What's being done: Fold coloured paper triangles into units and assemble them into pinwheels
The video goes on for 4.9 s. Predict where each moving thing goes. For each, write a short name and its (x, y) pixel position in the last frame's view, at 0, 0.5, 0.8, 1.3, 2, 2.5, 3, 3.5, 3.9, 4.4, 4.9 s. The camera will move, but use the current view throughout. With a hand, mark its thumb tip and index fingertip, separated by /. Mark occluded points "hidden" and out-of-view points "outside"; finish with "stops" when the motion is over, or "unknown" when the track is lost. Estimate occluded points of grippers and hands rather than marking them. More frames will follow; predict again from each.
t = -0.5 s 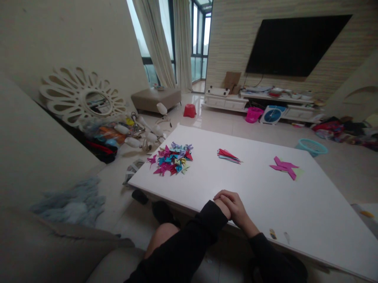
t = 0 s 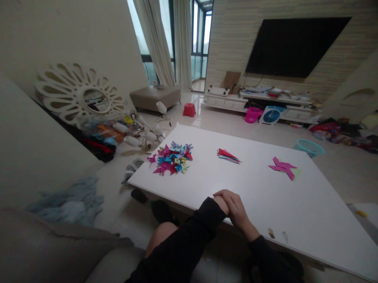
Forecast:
red folded paper triangle: (227, 154) (227, 154) (227, 154) (225, 153) (225, 152) (222, 153) (219, 152) (217, 144) (215, 142) (214, 136) (174, 135)
right hand: (222, 193)/(214, 198) (227, 183)/(224, 185) (228, 156)/(228, 153) (228, 159)/(228, 154) (233, 157)/(234, 154) (234, 159)/(233, 155) (221, 158)/(223, 154) (218, 147)/(224, 149) (217, 145)/(223, 147) (223, 142)/(222, 143) (183, 141)/(185, 136)

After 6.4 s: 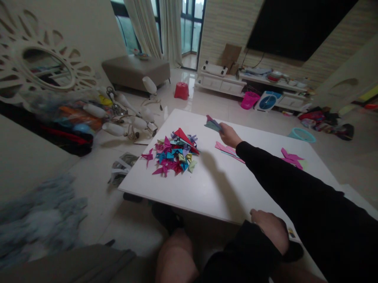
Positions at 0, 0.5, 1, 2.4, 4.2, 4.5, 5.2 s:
light blue folded paper triangle: (213, 125) (177, 147) (192, 158) stops
pink folded paper triangle: (210, 119) (168, 138) (165, 164) stops
pink folded paper triangle: (226, 149) (226, 149) hidden (224, 147) (173, 130) (175, 135) (178, 144)
right hand: (221, 132)/(217, 131) (174, 150)/(174, 141) (195, 147)/(192, 141) (229, 153)/(231, 152) (173, 130)/(179, 131) (178, 131)/(186, 137) unknown

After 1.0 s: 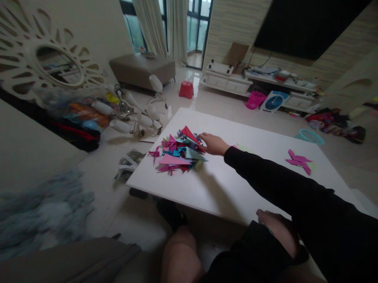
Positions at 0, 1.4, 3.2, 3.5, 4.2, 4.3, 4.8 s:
pink folded paper triangle: hidden (229, 147) (179, 128) (182, 133) (184, 142) stops
light green folded paper triangle: (242, 148) hidden hidden hidden hidden (245, 151) (193, 132)
left hand: (291, 236)/(289, 234) (284, 231)/(282, 232) unknown
right hand: (201, 146)/(198, 139) (234, 152)/(237, 151) (180, 128)/(186, 129) (185, 129)/(192, 136) unknown

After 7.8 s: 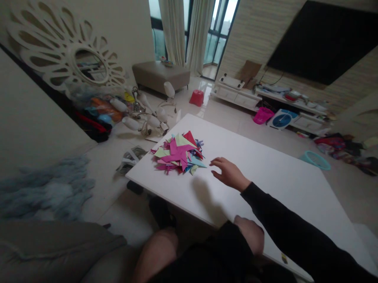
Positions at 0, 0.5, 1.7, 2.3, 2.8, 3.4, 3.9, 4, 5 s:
magenta paper pinwheel: (177, 153) (180, 154) (246, 197) (272, 216) (281, 201) (281, 205) (281, 207) (283, 207) (288, 216)
left hand: (258, 241)/(259, 237) (196, 174)/(192, 169) (236, 184)/(241, 186) (267, 199)/(266, 192) (268, 194)/(269, 192) (275, 203)/(266, 196) (273, 203)/(263, 197) (274, 204)/(264, 199) (267, 210)/(263, 201)
right hand: (213, 172)/(210, 169) (240, 226)/(236, 223) (263, 212)/(259, 209) (265, 207)/(264, 210) (275, 209)/(268, 202) (281, 207)/(278, 207) (282, 208)/(278, 209) (286, 206)/(285, 205) (277, 211)/(273, 210)

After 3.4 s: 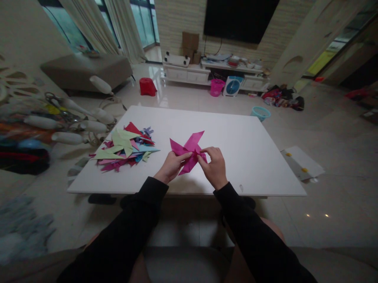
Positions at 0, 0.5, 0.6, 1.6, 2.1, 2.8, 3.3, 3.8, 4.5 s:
magenta paper pinwheel: (190, 152) (188, 153) (189, 153) (191, 158) (190, 157) (193, 157) (192, 157) (191, 156) (178, 157)
left hand: (193, 153)/(191, 151) (193, 154)/(190, 153) (193, 154)/(191, 154) (191, 161)/(189, 156) (192, 161)/(190, 150) (194, 160)/(190, 149) (193, 158)/(188, 147) (194, 160)/(189, 149) (190, 158)/(186, 148)

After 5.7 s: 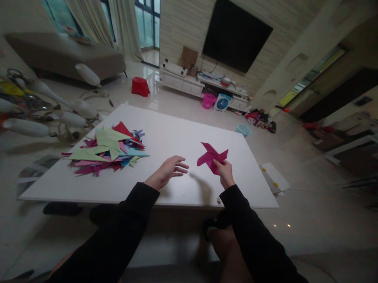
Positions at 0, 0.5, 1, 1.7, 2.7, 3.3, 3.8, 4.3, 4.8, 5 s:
magenta paper pinwheel: (213, 158) (239, 142) (230, 152) stops
light green paper pinwheel: (105, 144) (105, 144) (105, 144) (102, 142) (178, 158) (190, 166) (190, 169) (189, 168) (188, 168) (190, 171)
left hand: (184, 158)/(185, 161) (189, 160)/(191, 163) (189, 159)/(191, 161) (180, 185)/(182, 184) (169, 144)/(179, 152) (187, 166)/(187, 158) (188, 165)/(187, 160) (187, 169)/(183, 161) (186, 168)/(182, 162) (188, 172)/(186, 166)
right hand: (214, 159)/(215, 160) (240, 148)/(239, 145) (210, 138)/(210, 138) (123, 147)/(118, 148) (188, 178)/(181, 169) (208, 166)/(206, 164) (196, 170)/(196, 167) (196, 172)/(196, 168) (198, 170)/(201, 165) (198, 170)/(198, 165)

